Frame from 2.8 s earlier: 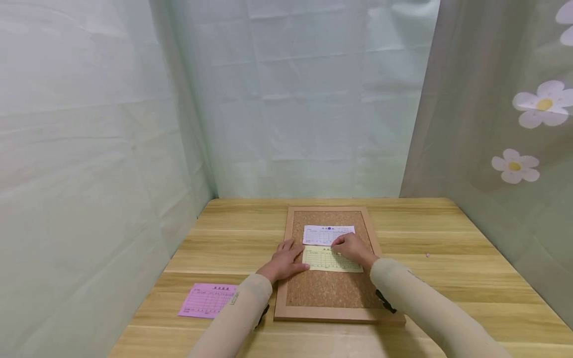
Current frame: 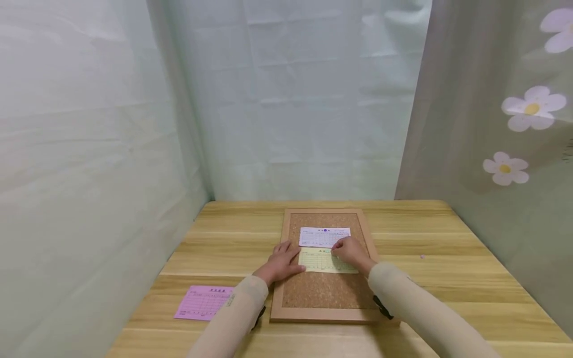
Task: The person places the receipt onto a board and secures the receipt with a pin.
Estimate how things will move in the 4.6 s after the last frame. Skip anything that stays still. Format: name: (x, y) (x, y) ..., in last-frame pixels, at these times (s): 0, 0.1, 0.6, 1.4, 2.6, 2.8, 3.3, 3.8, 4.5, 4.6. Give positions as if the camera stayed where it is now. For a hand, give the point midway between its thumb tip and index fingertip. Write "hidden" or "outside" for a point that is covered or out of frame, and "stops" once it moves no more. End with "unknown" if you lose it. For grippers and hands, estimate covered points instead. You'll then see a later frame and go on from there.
right hand: (324, 253) (326, 254) (332, 254) (348, 248) (355, 256) (356, 256) unknown

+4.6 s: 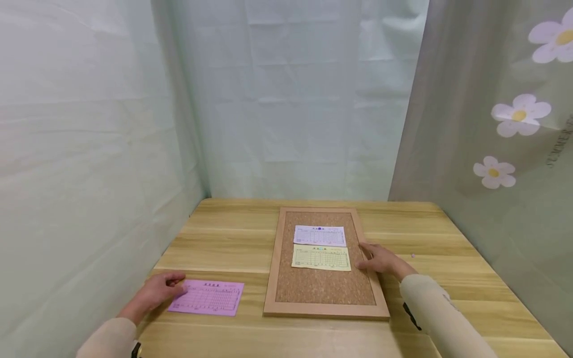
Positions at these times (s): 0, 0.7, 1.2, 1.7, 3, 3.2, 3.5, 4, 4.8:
pink paper receipt: (207, 297) (207, 298) (209, 296) (208, 290) (224, 265) (228, 259) (236, 253) (250, 247) (279, 249)
left hand: (175, 284) (176, 289) (174, 291) (172, 288) (187, 258) (192, 253) (200, 248) (213, 243) (242, 244)

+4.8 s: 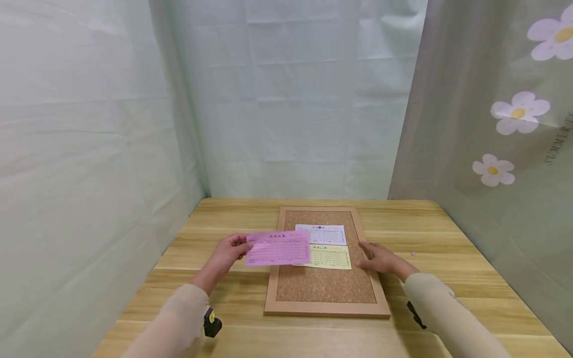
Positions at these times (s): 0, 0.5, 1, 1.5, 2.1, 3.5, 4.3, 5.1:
pink paper receipt: (278, 249) (292, 253) (308, 262) (317, 271) (320, 278) (320, 285) stops
left hand: (242, 244) (257, 248) (271, 256) (282, 263) (284, 271) (282, 270) (279, 274) (284, 285)

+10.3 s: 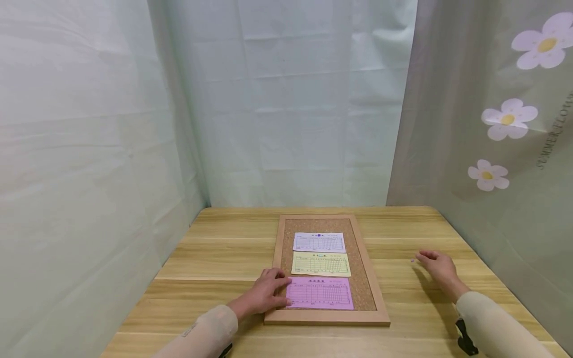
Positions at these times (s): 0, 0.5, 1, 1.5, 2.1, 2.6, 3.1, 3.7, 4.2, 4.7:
light purple push pin: (413, 261) (413, 261) (413, 261) (412, 260) (410, 261) (410, 260) (410, 260) (408, 253) (391, 251) (376, 251)
right hand: (411, 254) (411, 258) (407, 261) (405, 261) (404, 261) (405, 260) (404, 260) (400, 255) (382, 253) (366, 253)

